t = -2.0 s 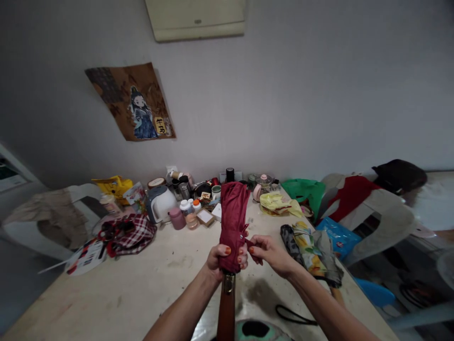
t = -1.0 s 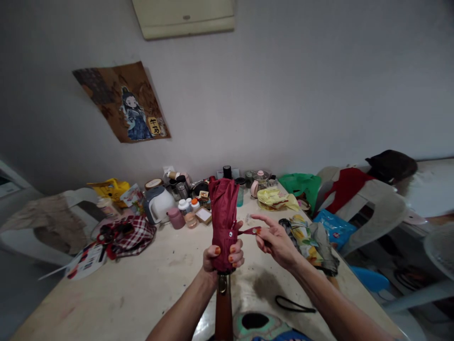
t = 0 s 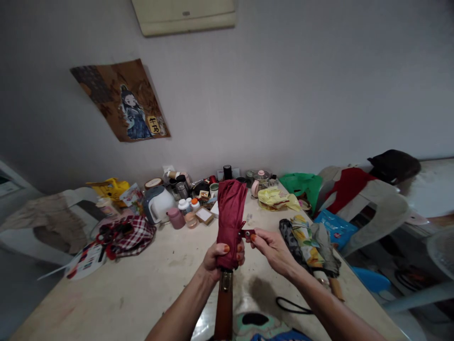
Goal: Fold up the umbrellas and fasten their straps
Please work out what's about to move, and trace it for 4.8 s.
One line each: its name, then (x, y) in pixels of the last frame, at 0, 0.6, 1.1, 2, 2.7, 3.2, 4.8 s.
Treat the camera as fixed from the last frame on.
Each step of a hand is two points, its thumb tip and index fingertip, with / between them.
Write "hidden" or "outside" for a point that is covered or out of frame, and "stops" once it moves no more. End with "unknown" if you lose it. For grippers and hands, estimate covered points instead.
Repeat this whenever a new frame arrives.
maroon umbrella with brown handle: (229, 240) (229, 239) (230, 239) (234, 242) (237, 241) (228, 253) (282, 251)
left hand: (226, 250)/(241, 243) (232, 250)/(241, 240) (233, 250)/(241, 239) (237, 255)/(246, 244) (243, 253)/(248, 245) (239, 260)/(234, 257) (264, 294)/(271, 282)
right hand: (252, 235)/(257, 248) (249, 236)/(255, 249) (248, 237)/(255, 249) (249, 240)/(257, 250) (248, 240)/(250, 248) (262, 269)/(257, 264) (313, 279)/(321, 271)

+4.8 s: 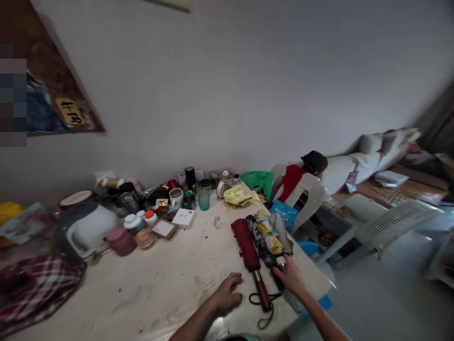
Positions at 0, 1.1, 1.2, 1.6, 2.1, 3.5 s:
yellow and blue floral umbrella: (270, 237) (240, 237) (236, 240) (219, 241) (228, 246) (261, 200)
left hand: (238, 299)/(243, 283) (246, 239)/(242, 232) (242, 240)/(240, 234) (223, 246)/(216, 242) (231, 255)/(226, 268) unknown
right hand: (277, 266)/(281, 256) (257, 275)/(252, 255) (255, 284)/(246, 262) (238, 281)/(232, 262) (238, 289)/(234, 283) (271, 236)/(260, 251)

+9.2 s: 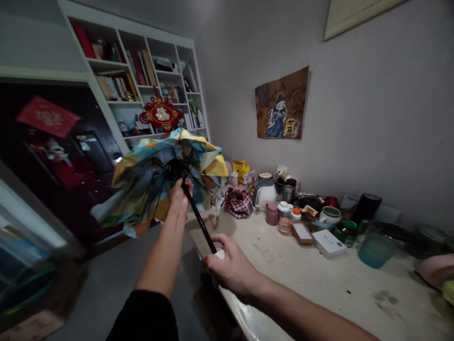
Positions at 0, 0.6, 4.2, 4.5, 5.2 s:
yellow and blue floral umbrella: (174, 172) (124, 147) (258, 231) stops
grey umbrella with wooden handle: hidden hidden hidden outside (379, 308)
left hand: (183, 179)/(183, 179) (150, 171)/(150, 169) (288, 314)/(289, 305) (346, 331)/(341, 330) (376, 308)/(367, 303)
right hand: (208, 263)/(206, 243) (202, 279)/(200, 249) unknown

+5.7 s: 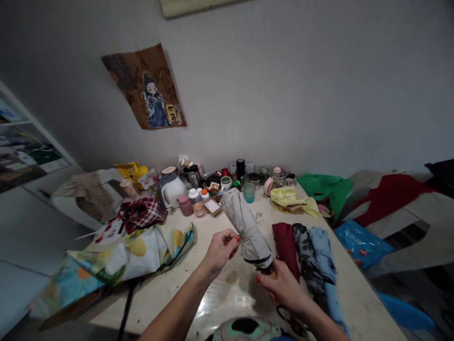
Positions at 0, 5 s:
grey umbrella with wooden handle: (248, 232) (110, 264)
left hand: (243, 237)/(236, 245) (175, 283)/(174, 274)
right hand: (257, 275)/(258, 271) (317, 279)/(322, 279)

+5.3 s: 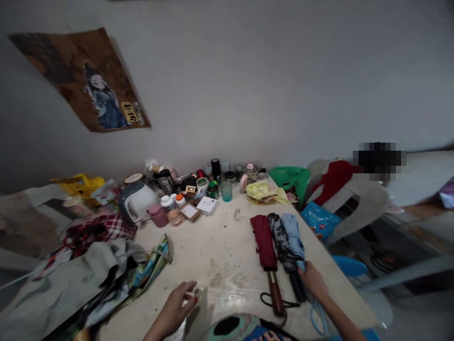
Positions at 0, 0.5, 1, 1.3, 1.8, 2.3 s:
light blue umbrella: (295, 242) (287, 215) (217, 239) (209, 244) (279, 157) (306, 168)
left hand: (195, 296)/(197, 284) (224, 275)/(225, 268) unknown
right hand: (300, 263)/(302, 263) (287, 250)/(289, 245) (236, 284)/(233, 271) (237, 279)/(233, 264) (255, 209)/(263, 215) (290, 203)/(301, 210)

